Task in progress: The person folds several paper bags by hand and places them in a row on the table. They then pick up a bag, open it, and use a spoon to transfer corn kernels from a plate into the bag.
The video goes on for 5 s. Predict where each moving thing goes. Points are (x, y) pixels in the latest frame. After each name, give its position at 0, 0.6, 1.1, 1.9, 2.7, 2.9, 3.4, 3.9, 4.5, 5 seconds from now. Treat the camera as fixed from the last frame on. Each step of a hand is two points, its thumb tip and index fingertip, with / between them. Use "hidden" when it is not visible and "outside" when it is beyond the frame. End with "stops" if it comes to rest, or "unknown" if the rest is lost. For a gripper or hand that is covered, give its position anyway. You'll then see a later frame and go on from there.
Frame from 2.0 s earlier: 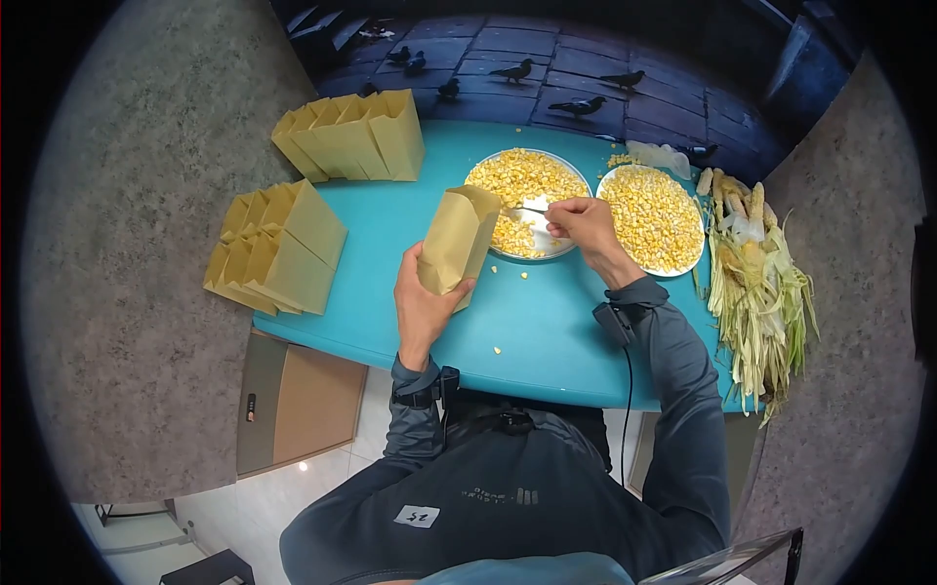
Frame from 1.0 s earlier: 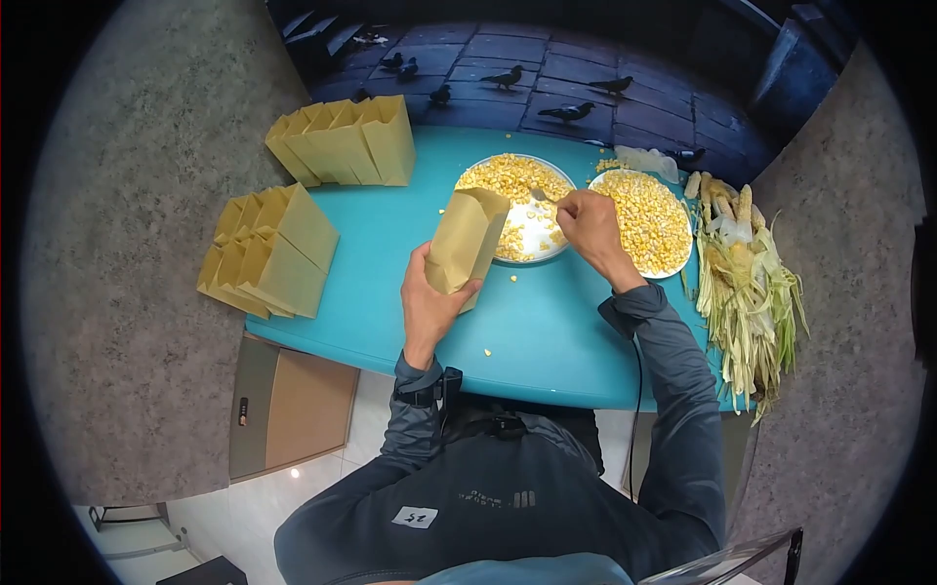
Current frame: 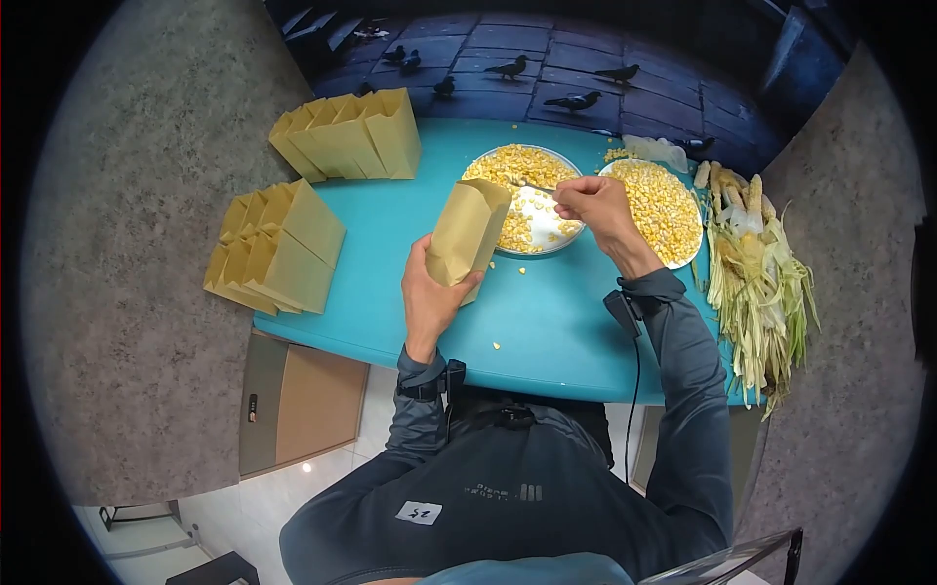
open brown paper bag: (468, 234) (476, 231) (444, 243) (429, 240) (445, 236) (466, 230) (472, 227) (412, 244) (399, 255) (411, 250)
metal spoon: (539, 187) (558, 185) (574, 241) (559, 239) (538, 200) (558, 177) (540, 170) (520, 185) (482, 189) (475, 185)
left hand: (478, 274)/(438, 236) (489, 271)/(448, 236) (470, 278)/(428, 251) (458, 276)/(415, 249) (461, 275)/(419, 241) (476, 270)/(435, 235) (486, 268)/(445, 233) (435, 277)/(393, 252) (424, 285)/(382, 263) (435, 283)/(394, 257)
right hand: (557, 196)/(555, 193) (580, 211)/(580, 205) (591, 258)/(592, 254) (573, 243)/(575, 242) (555, 204)/(554, 204) (576, 180)/(576, 180) (562, 193)/(563, 183) (530, 183)/(536, 185) (497, 178)/(499, 186) (488, 174)/(491, 182)

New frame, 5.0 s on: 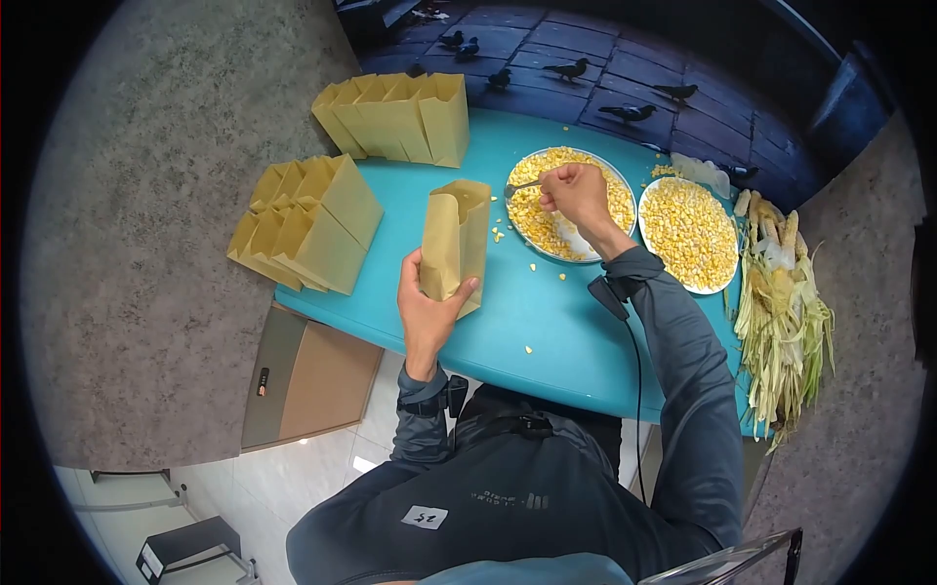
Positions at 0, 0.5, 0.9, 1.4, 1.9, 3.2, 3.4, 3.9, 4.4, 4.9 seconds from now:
open brown paper bag: (455, 243) (461, 243) (458, 245) (461, 247) (464, 249) (448, 287) (446, 294) (444, 288) (476, 258) (511, 237)
metal spoon: (527, 184) (534, 205) (536, 199) (543, 214) (541, 218) (584, 235) (595, 233) (587, 238) (575, 218) (583, 200)
right hand: (541, 175)/(543, 183) (550, 193)/(552, 201) (553, 190)/(555, 196) (563, 206)/(564, 211) (560, 211)/(561, 216) (604, 232)/(604, 236) (612, 228)/(611, 231) (600, 238)/(603, 238) (593, 218)/(593, 217) (607, 204)/(608, 199)

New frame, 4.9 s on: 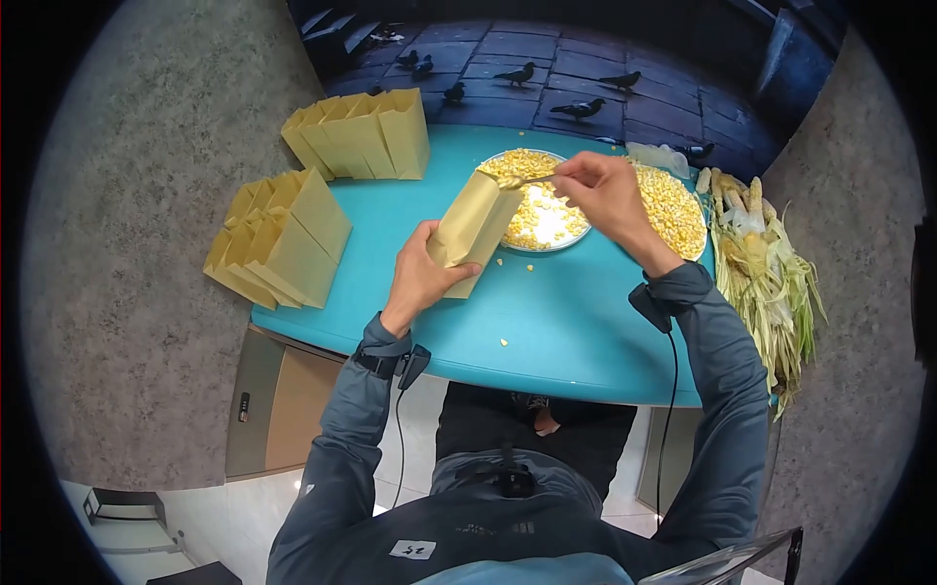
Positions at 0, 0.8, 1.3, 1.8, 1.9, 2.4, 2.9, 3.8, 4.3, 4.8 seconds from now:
open brown paper bag: (473, 230) (450, 228) (467, 226) (476, 223) (468, 225) (450, 228) (453, 229) (457, 230) (463, 230) (484, 227)
metal spoon: (536, 180) (533, 209) (556, 176) (557, 180) (571, 204) (531, 199) (556, 165) (541, 198) (554, 172) (542, 170)
left hand: (477, 268)/(448, 230) (456, 266)/(425, 229) (470, 262)/(443, 222) (480, 262)/(453, 224) (474, 262)/(445, 226) (456, 267)/(427, 228) unknown
right hand: (560, 180)/(560, 176) (547, 207)/(549, 207) (578, 175)/(579, 175) (572, 183)/(573, 180) (581, 194)/(584, 192) (548, 198)/(547, 198) (575, 164)/(577, 165) (558, 193)/(558, 196) (573, 170)/(575, 171) (563, 185)/(565, 185)

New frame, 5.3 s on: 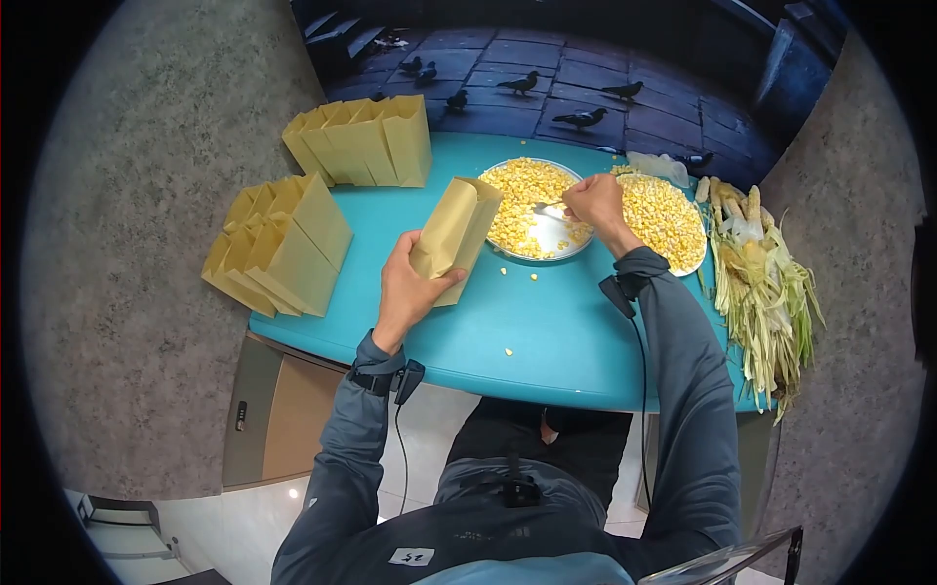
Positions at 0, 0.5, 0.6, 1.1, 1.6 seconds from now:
open brown paper bag: (455, 235) (460, 238) (466, 238) (485, 236) (454, 240)
metal spoon: (553, 205) (551, 191) (554, 182) (545, 184) (537, 210)
left hand: (463, 272)/(432, 238) (466, 275)/(436, 239) (472, 275)/(441, 238) (490, 274)/(459, 236) (463, 277)/(431, 243)
right hand: (568, 197)/(571, 203) (564, 191)/(567, 190) (572, 183)/(574, 183) (563, 203)/(569, 205) (553, 208)/(553, 214)

